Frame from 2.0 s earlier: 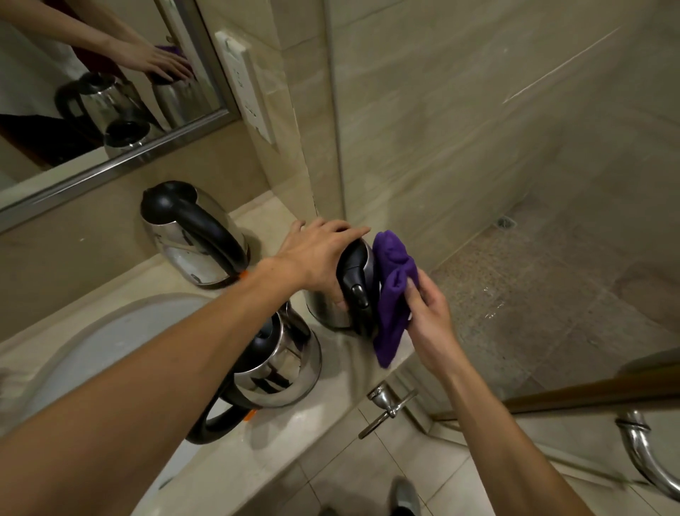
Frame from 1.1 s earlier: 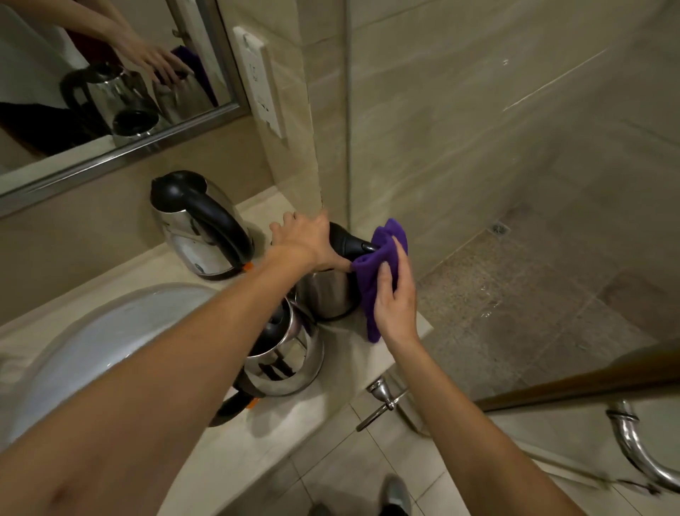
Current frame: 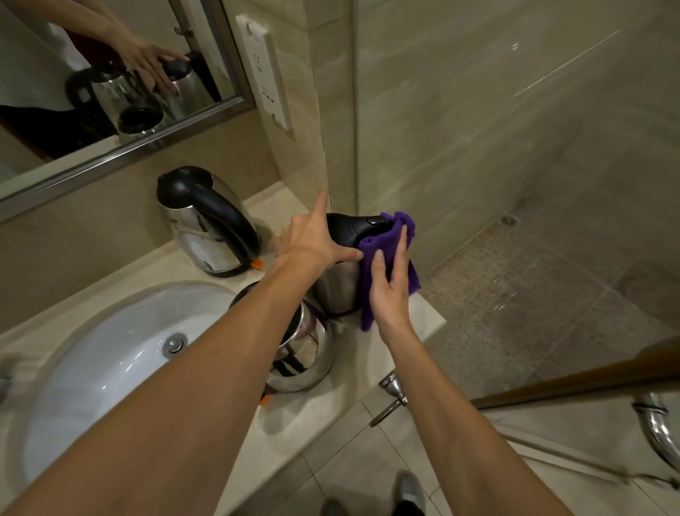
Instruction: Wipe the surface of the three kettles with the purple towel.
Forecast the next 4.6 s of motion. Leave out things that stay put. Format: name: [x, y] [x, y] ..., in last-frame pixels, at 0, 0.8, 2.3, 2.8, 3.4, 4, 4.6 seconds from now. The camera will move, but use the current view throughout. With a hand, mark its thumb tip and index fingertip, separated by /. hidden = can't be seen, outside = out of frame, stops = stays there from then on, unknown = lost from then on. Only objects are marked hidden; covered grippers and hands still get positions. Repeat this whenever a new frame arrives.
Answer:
purple towel: [385, 264] [370, 283] [361, 287] [352, 289] [357, 289] [365, 296] [360, 283]
brushed steel kettle with black lid: [342, 266] [336, 261] [340, 259] [341, 251] [338, 255] [339, 263] [340, 255]
left hand: [364, 251]/[322, 188] [356, 253]/[325, 198] [356, 253]/[324, 218] [359, 255]/[322, 216] [358, 255]/[321, 220] [361, 258]/[324, 223] [357, 259]/[325, 226]
right hand: [377, 247]/[403, 224] [362, 265]/[379, 241] [355, 267]/[379, 242] [344, 284]/[371, 253] [347, 276]/[377, 243] [367, 274]/[384, 245] [344, 276]/[381, 239]

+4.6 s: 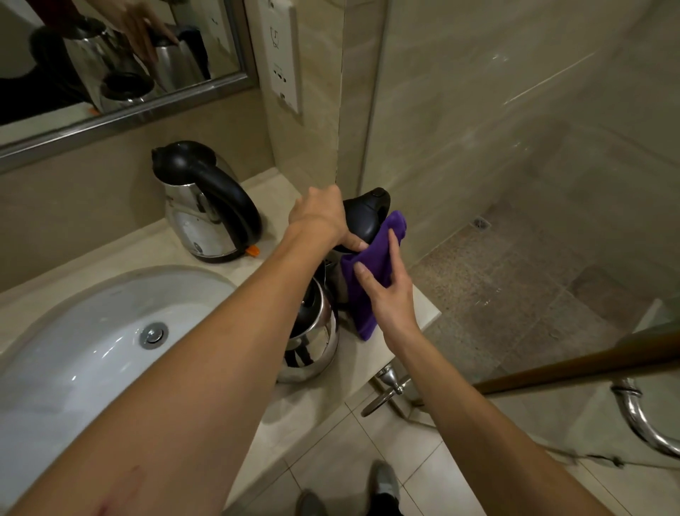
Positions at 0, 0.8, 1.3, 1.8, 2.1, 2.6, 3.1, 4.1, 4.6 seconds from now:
purple towel: [370, 271] [365, 276] [362, 280] [368, 288] [368, 274] [375, 279] [376, 266] [377, 275] [374, 277]
left hand: [370, 247]/[335, 213] [372, 250]/[333, 213] [370, 250]/[330, 210] [368, 246]/[331, 210] [371, 245]/[334, 212] [371, 245]/[336, 213] [373, 219]/[337, 209] [372, 258]/[361, 188] [367, 257]/[360, 188]
right hand: [356, 264]/[391, 229] [347, 277]/[390, 237] [345, 276]/[391, 242] [346, 286]/[391, 247] [349, 280]/[393, 240] [349, 281]/[390, 242] [356, 259]/[384, 223] [344, 288]/[390, 251] [337, 281]/[391, 254]

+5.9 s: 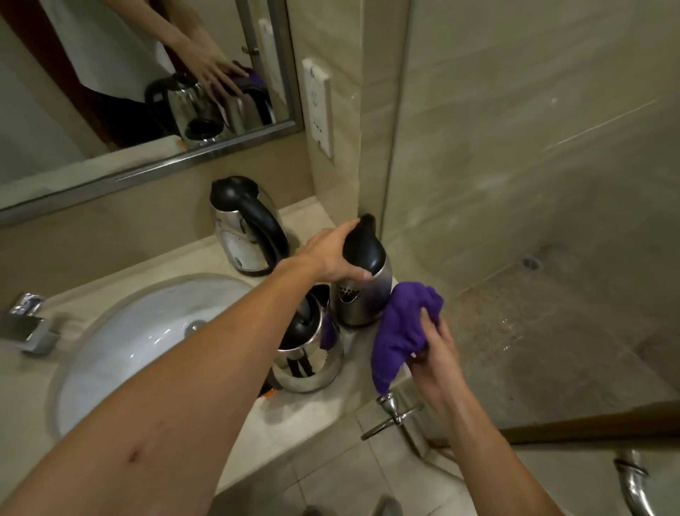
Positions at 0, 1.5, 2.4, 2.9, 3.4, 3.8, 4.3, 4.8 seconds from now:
purple towel: [402, 328] [233, 240] [232, 238] [238, 245] [238, 237] [246, 259] [238, 233] [235, 244]
shiny steel kettle with black handle: [248, 227] [217, 216] [229, 222] [229, 218] [233, 214] [233, 212] [230, 205] [232, 202]
left hand: [370, 280]/[353, 220] [204, 222]/[224, 163] [232, 218]/[234, 180] [235, 217]/[228, 182] [245, 208]/[226, 186] [242, 203]/[219, 179] [241, 200]/[217, 180] [241, 196]/[214, 182]
right hand: [417, 313]/[418, 301] [248, 194]/[262, 196] [227, 225]/[260, 216] [220, 232]/[263, 221] [224, 222]/[260, 212] [232, 242]/[270, 236] [223, 230]/[259, 213] [220, 227]/[261, 218]

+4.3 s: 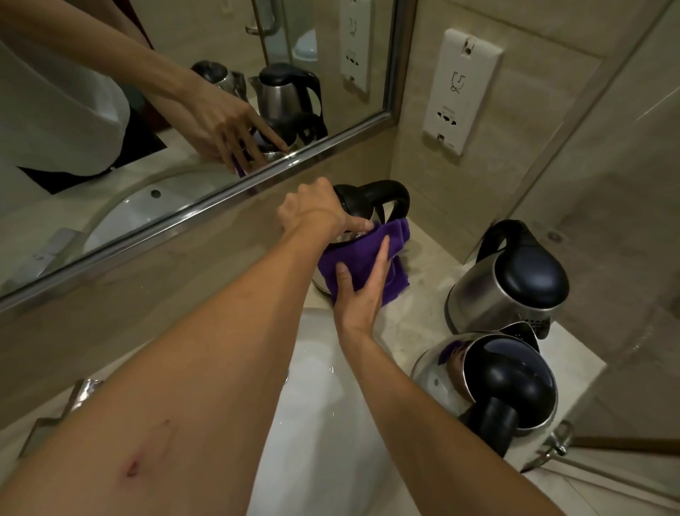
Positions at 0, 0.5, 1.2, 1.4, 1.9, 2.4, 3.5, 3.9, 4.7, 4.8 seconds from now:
purple towel: [363, 264] [358, 277] [364, 277] [369, 258] [374, 264] [373, 261] [382, 274] [385, 270] [381, 280] [381, 290]
shiny steel kettle with black handle: [348, 229] [352, 225] [357, 226] [354, 226] [354, 233] [354, 231] [359, 241] stops
left hand: [374, 222]/[325, 198] [373, 218]/[323, 201] [380, 210]/[331, 198] [396, 215]/[342, 205] [361, 243]/[362, 175] [373, 241]/[364, 171] [376, 230]/[352, 163] [353, 251]/[382, 194] [376, 255]/[367, 188] [376, 255]/[364, 189]
right hand: [340, 261]/[391, 235] [338, 259]/[385, 240] [342, 261]/[391, 241] [349, 247]/[397, 225] [355, 265]/[400, 234] [343, 265]/[393, 236] [343, 270]/[404, 251] [347, 272]/[406, 248] [344, 279]/[405, 261] [342, 288]/[402, 268]

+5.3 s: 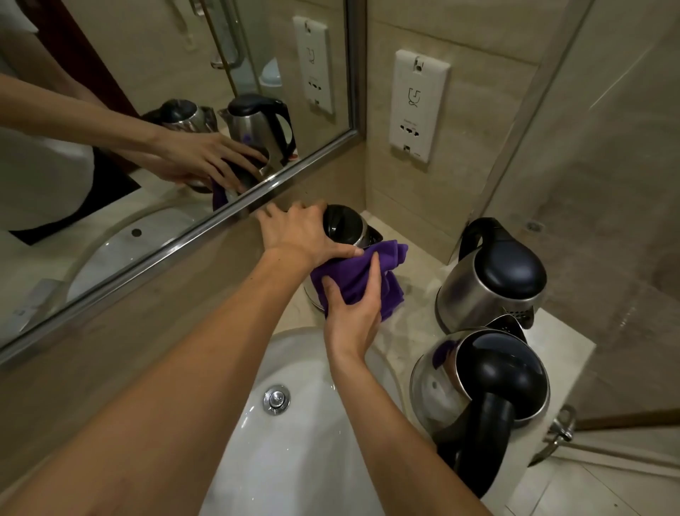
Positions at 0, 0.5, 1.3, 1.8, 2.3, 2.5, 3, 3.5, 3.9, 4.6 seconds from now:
purple towel: [359, 279] [363, 295] [367, 275] [359, 272] [363, 280] [357, 278] [362, 273] [360, 269] [374, 267] [350, 221]
left hand: [364, 253]/[320, 209] [351, 246]/[315, 213] [364, 244]/[315, 223] [356, 244]/[313, 215] [357, 244]/[315, 219] [359, 241]/[314, 217] [360, 237]/[317, 218] [354, 237]/[316, 219] [345, 237]/[316, 201] [314, 263]/[284, 221]
right hand: [327, 276]/[379, 252] [326, 298]/[380, 271] [339, 290]/[389, 254] [338, 277]/[386, 247] [342, 287]/[393, 247] [339, 279]/[386, 243] [346, 270]/[390, 233] [346, 261]/[390, 225] [364, 250]/[395, 215] [328, 247]/[304, 208]

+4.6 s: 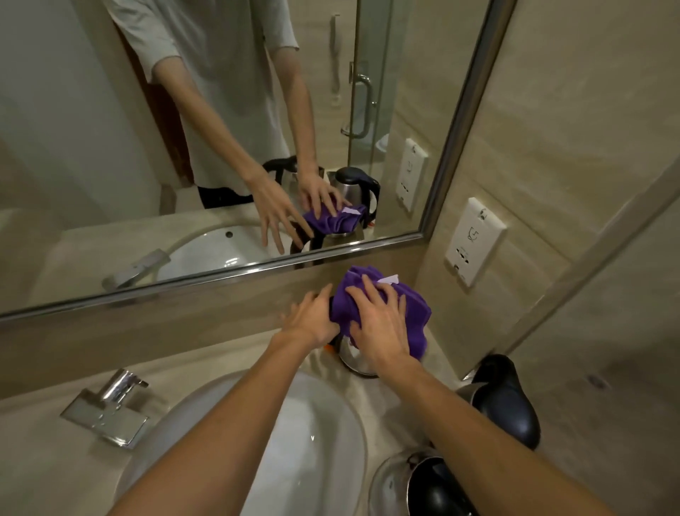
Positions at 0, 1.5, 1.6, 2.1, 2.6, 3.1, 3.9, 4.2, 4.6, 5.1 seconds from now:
purple towel: [380, 309] [371, 322] [371, 321] [366, 312] [361, 315] [351, 316] [349, 329] [341, 346] [341, 337] [336, 344]
shiny steel kettle with black handle: [361, 335] [353, 330] [353, 330] [350, 334] [350, 335] [353, 332] [369, 323] stops
left hand: [339, 328]/[332, 284] [336, 349]/[342, 284] [337, 343]/[342, 283] [325, 336]/[339, 280] [302, 344]/[317, 290] [311, 341]/[313, 284] [344, 331]/[322, 290] [333, 348]/[318, 312] [339, 338]/[327, 295] [334, 344]/[327, 309]
right hand: [355, 321]/[350, 283] [379, 327]/[368, 295] [383, 321]/[369, 291] [350, 330]/[345, 296] [340, 329]/[335, 296] [329, 331]/[332, 288] [378, 328]/[362, 300] [377, 334]/[361, 288] [362, 330]/[360, 290] [368, 328]/[362, 290]

